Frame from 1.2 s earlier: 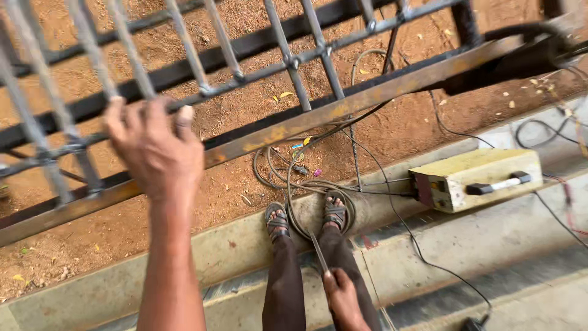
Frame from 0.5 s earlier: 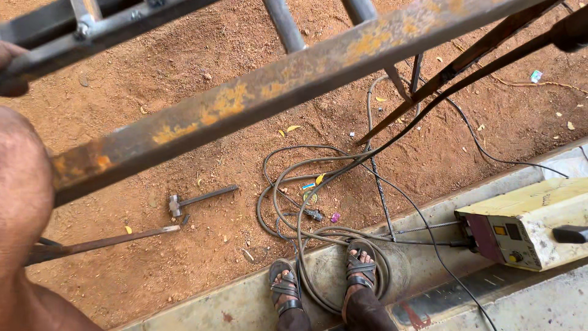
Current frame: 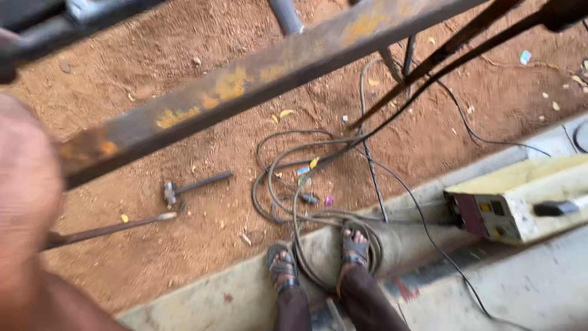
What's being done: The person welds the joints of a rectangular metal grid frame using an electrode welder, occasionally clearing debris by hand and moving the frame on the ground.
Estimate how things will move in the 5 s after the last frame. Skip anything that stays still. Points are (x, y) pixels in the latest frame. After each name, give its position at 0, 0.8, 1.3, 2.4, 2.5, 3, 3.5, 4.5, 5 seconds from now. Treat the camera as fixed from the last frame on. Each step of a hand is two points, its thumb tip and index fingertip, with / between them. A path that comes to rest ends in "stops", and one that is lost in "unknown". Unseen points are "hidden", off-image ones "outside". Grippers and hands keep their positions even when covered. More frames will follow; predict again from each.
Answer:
flat steel chisel bar: (336, 317) (380, 179) (451, 146) (470, 127) (351, 189) (423, 137) (341, 189) (408, 171) (340, 288)
right hand: (353, 306)/(349, 301) (427, 243)/(397, 209) (445, 246)/(405, 220) (446, 238)/(408, 208) (399, 237)/(371, 237) (438, 223)/(410, 235) (391, 240)/(366, 234) (435, 264)/(396, 239) outside/(330, 330)

